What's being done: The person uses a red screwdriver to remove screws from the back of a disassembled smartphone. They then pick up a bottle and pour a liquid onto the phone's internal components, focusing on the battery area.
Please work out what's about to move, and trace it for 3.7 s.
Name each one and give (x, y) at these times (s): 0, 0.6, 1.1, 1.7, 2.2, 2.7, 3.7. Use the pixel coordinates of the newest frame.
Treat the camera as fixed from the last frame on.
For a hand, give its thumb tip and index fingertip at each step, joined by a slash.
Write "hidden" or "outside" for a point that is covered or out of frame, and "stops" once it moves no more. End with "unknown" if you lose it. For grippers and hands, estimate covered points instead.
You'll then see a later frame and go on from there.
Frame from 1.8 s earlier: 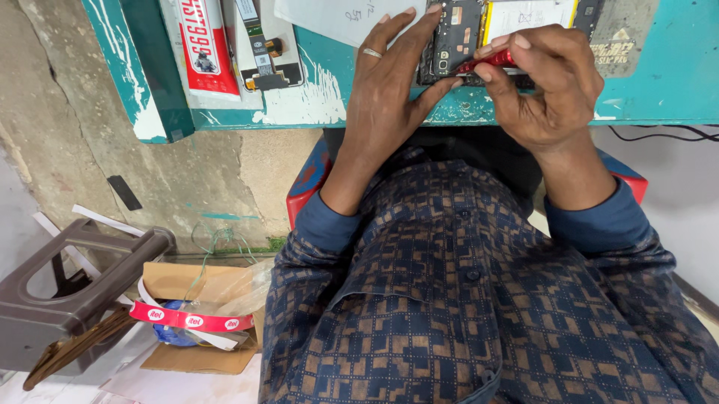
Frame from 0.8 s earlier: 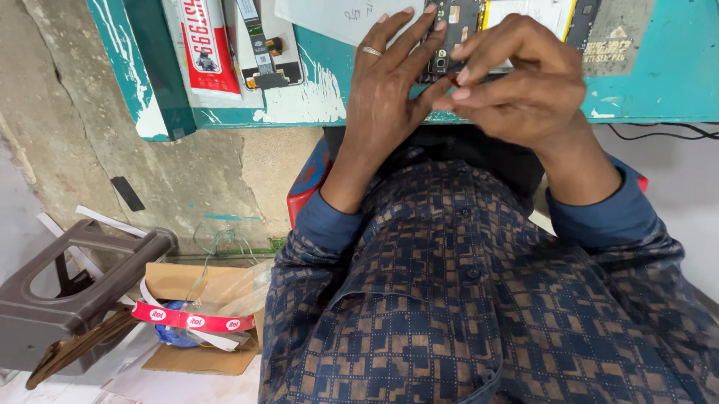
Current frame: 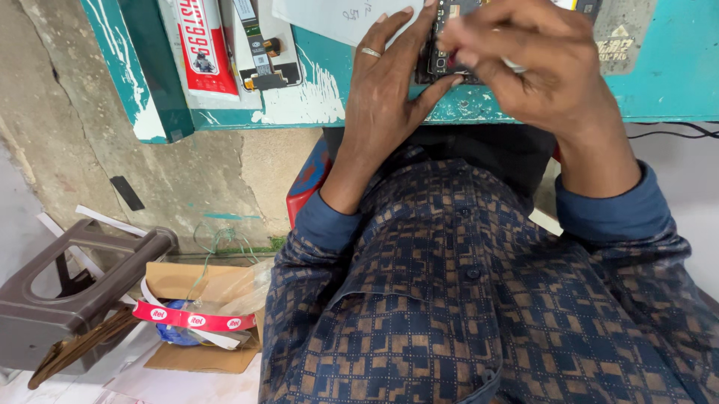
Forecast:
red screwdriver: (456, 54) (463, 47) (486, 36) (511, 23) (611, 26) (703, 29) (703, 29)
opened smartphone with exposed battery: (511, 20) (511, 23) (511, 22) (500, 32) (507, 34) (506, 33) (527, 21)
black motherboard cover: (448, 28) (448, 32) (452, 33) (453, 33) (450, 36) (448, 34) outside
left hand: (456, 80)/(431, 11) (460, 79)/(424, 1) (458, 80)/outside (458, 80)/outside (452, 79)/outside (452, 79)/outside (451, 75)/outside
right hand: (451, 77)/(455, 55) (451, 53)/(455, 28) (452, 76)/(462, 48) (518, 37)/(530, 17) (683, 47)/(685, 35) (521, 80)/(563, 16) (545, 41)/(564, 5)

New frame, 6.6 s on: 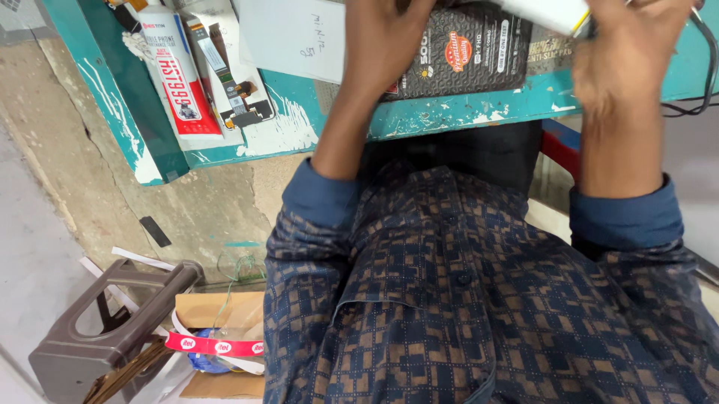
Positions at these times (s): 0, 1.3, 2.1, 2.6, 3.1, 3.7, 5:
opened smartphone with exposed battery: (539, 9) (452, 48) (448, 50) (453, 48) (457, 47) (455, 55) (451, 61)
left hand: outside/(417, 4) (439, 96)/(389, 15) (429, 85)/(381, 18) (433, 86)/(383, 19) (436, 91)/(390, 18) (442, 99)/(408, 29) (436, 99)/(399, 36)
right hand: outside (488, 30)/(496, 17) unknown

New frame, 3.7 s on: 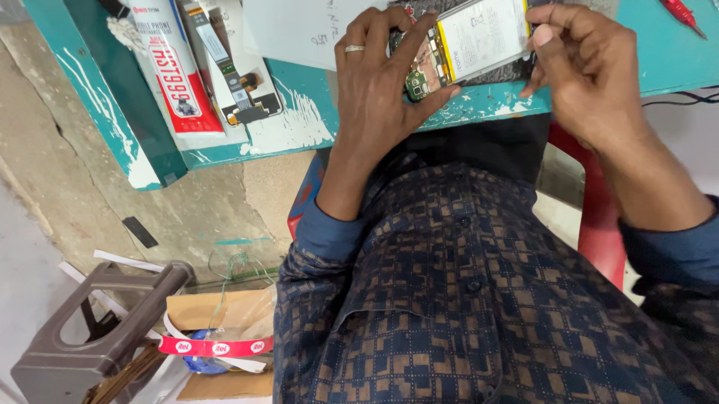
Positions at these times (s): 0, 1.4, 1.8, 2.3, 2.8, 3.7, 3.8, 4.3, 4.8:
opened smartphone with exposed battery: (472, 43) (464, 49) (456, 50) (462, 43) (462, 46) (421, 34) (419, 34) (434, 42) (420, 42)
left hand: (457, 89)/(426, 15) (451, 90)/(415, 23) (449, 87)/(413, 20) (447, 89)/outside (443, 89)/outside (347, 21)/(458, 5) (348, 20)/(451, 3) (367, 15)/(461, 19) (365, 19)/(425, 15)
right hand: (538, 31)/(526, 24) (554, 37)/(560, 34) (491, 32)/(484, 34) (484, 82)/(484, 19) (473, 84)/(489, 27) (472, 93)/(484, 68) (481, 106)/(479, 85) (489, 108)/(467, 91) (462, 91)/(462, 81)

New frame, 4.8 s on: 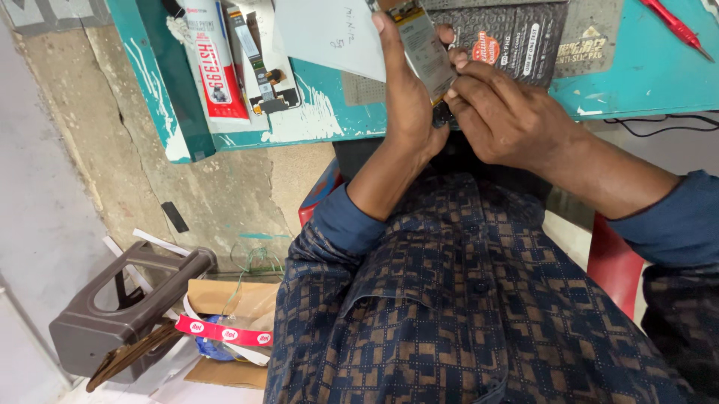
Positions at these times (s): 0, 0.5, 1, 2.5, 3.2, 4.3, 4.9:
opened smartphone with exposed battery: (422, 47) (424, 43) (429, 42) (374, 75) (389, 74) (404, 75) (408, 76)
dark plastic bottle: hidden hidden hidden hidden (626, 36) (564, 76) (591, 76)
left hand: (371, 24)/(431, 25) (375, 19)/(434, 17) (382, 14)/(435, 20) (276, 82)/(384, 35) (299, 77)/(400, 39) (322, 67)/(410, 51) (323, 71)/(417, 48)
right hand: (460, 95)/(459, 85) (453, 91)/(464, 91) (452, 87)/(471, 97) unknown

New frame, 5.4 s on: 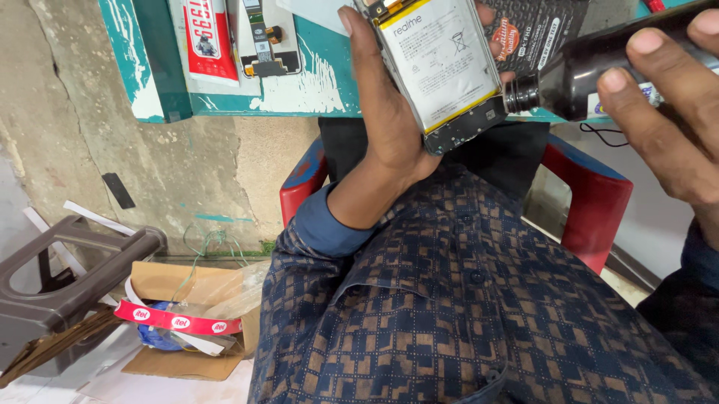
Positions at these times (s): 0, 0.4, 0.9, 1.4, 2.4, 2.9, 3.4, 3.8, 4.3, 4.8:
opened smartphone with exposed battery: (434, 50) (439, 58) (457, 78) (457, 74) (446, 63) (436, 55) (453, 55) (455, 51) (458, 49) (453, 54)
dark plastic bottle: (629, 65) (663, 49) (660, 27) (656, 34) (645, 79) (629, 96) (581, 59) (576, 54) (575, 55) (581, 76)
left hand: (343, 31)/(450, 21) (328, 35)/(470, 11) (335, 64)/(490, 7) (339, 63)/(489, 9) (328, 51)/(465, 31) (326, 48)/(456, 24) (372, 44)/(485, 52) (385, 44)/(488, 55) (391, 47)/(489, 47) (377, 40)/(486, 50)
right hand: (639, 105)/(607, 87) (629, 89)/(661, 24) (651, 79)/(698, 15) (672, 59)/(696, 20) (640, 131)/(614, 120) (620, 139)/(614, 117) (574, 90)/(585, 64) (592, 99)/(576, 69) (589, 100)/(562, 69) (558, 116)/(549, 96)

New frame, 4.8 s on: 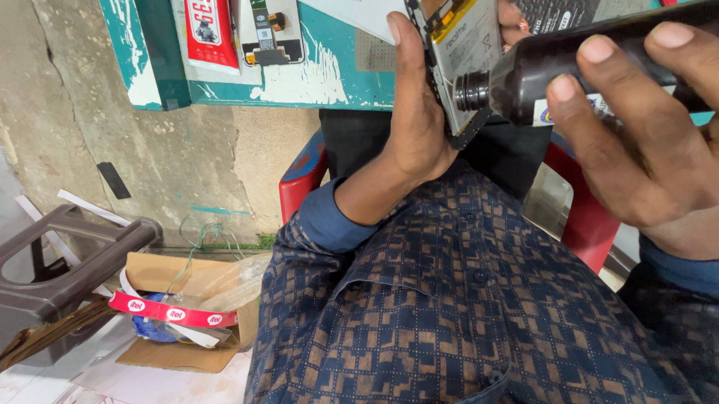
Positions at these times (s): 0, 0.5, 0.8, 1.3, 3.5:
opened smartphone with exposed battery: (463, 45) (455, 45) (446, 44) (447, 47) (440, 52)
dark plastic bottle: (595, 71) (595, 96) (595, 104) (592, 108) hidden
left hand: (385, 28)/(497, 42) (375, 23)/(484, 30) (364, 21)/(467, 22) (368, 18)/(474, 29) (350, 20)/(471, 9)
right hand: (569, 112)/(562, 90) (564, 144)/(553, 116) (570, 155)/(557, 131) (561, 157)/(548, 135) (510, 114)/(506, 100)

